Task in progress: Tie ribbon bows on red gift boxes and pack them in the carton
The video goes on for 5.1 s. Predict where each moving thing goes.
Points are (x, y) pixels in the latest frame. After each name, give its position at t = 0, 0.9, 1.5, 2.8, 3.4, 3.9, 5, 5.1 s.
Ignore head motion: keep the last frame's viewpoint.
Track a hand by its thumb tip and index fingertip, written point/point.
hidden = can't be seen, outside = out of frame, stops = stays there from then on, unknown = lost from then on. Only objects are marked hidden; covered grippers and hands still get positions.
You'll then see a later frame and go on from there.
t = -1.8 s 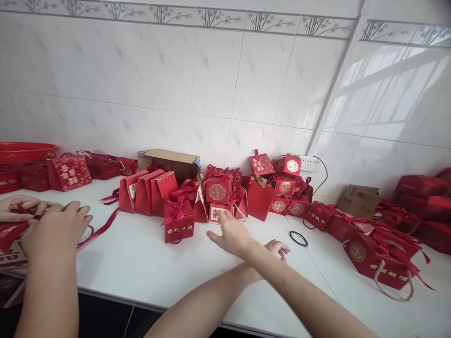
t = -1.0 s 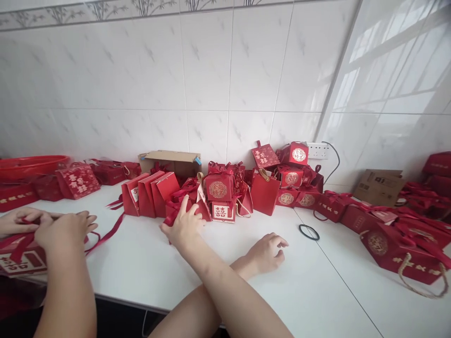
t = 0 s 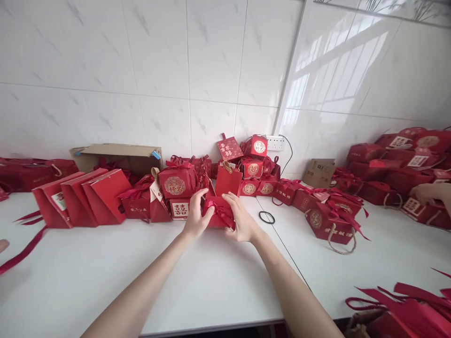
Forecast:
left hand: (212, 204)/(210, 190) (219, 215)/(213, 196) (210, 209)/(211, 201) (209, 205)/(208, 202) (221, 215)/(220, 214) (217, 211)/(217, 210) (205, 204)/(219, 200) (204, 204)/(218, 199)
right hand: (226, 227)/(221, 196) (230, 204)/(235, 210) (229, 203)/(234, 212) (232, 205)/(233, 208) (227, 223)/(230, 226) (199, 236)/(202, 248) (206, 220)/(200, 236) (211, 215)/(199, 238)

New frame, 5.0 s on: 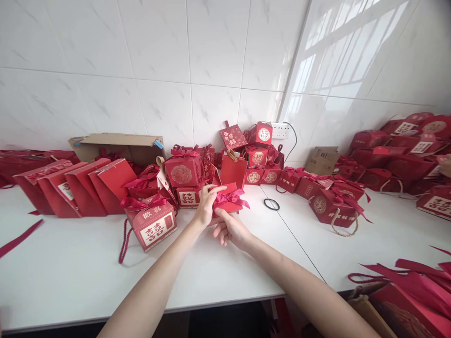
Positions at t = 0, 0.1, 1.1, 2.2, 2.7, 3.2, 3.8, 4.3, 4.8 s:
left hand: (213, 192)/(225, 188) (212, 192)/(225, 187) (225, 200)/(227, 200) (226, 200)/(227, 199) (224, 198)/(224, 192) (219, 192)/(216, 201) (218, 196)/(212, 194) (219, 192)/(213, 203) (217, 192)/(212, 203)
right hand: (214, 208)/(208, 222) (219, 203)/(208, 224) (210, 231)/(210, 242) (241, 215)/(251, 217) (233, 196)/(243, 202) (235, 197)/(243, 202) (237, 195)/(243, 201) (239, 194)/(244, 200) (240, 194)/(248, 199)

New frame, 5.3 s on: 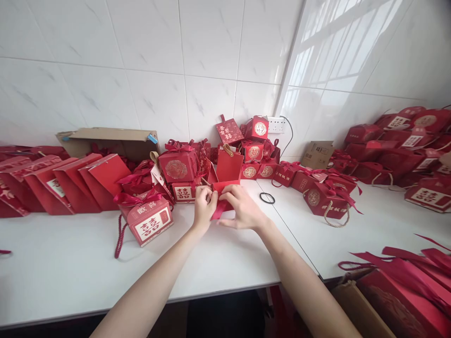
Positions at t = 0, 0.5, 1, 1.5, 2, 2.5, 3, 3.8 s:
left hand: (213, 191)/(210, 200) (209, 189)/(205, 195) (221, 195)/(217, 181) (223, 196)/(215, 184) (223, 196)/(215, 184) (224, 196)/(217, 184) (217, 189)/(208, 190) (211, 186)/(208, 194)
right hand: (217, 218)/(220, 201) (218, 208)/(211, 207) (215, 212)/(209, 212) (215, 218)/(208, 216) (236, 198)/(232, 207) (237, 215)/(248, 221) (229, 189)/(239, 195) (225, 212)/(235, 173)

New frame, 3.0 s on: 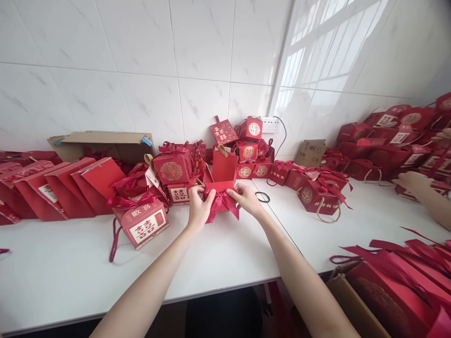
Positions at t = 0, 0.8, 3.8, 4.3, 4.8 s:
right hand: (224, 189)/(234, 195) (221, 212)/(230, 174) unknown

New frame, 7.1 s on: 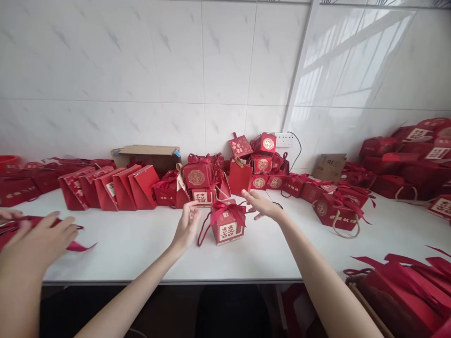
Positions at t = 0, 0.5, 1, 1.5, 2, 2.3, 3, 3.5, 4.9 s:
red gift box with cream double-happiness label: (228, 224) (227, 221) (228, 222) (228, 215) (229, 219) (229, 219) (228, 222) stops
left hand: (199, 209)/(199, 205) (211, 193)/(218, 199) (225, 202)/(225, 206) (225, 203)/(227, 205) (229, 208)/(228, 210) (229, 208)/(227, 210) (230, 206)/(228, 209) (221, 207)/(218, 208) (218, 200)/(218, 202)
right hand: (240, 189)/(242, 197) (236, 209)/(249, 213) (242, 190)/(246, 200) (213, 226)/(214, 228) (212, 233)/(212, 234) (212, 237)/(212, 237) (237, 193)/(242, 204) (236, 198)/(247, 211) (238, 203)/(245, 209)

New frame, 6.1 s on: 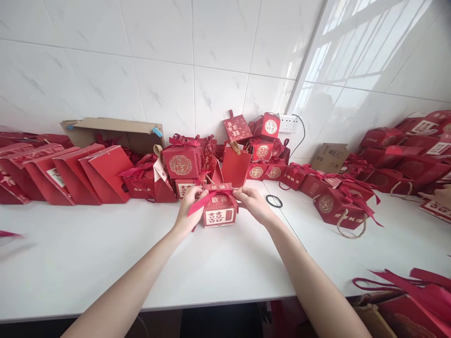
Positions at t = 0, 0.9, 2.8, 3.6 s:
left hand: (207, 190)/(204, 198) (213, 199)/(208, 205) (213, 198)/(207, 204) (218, 196)/(222, 194)

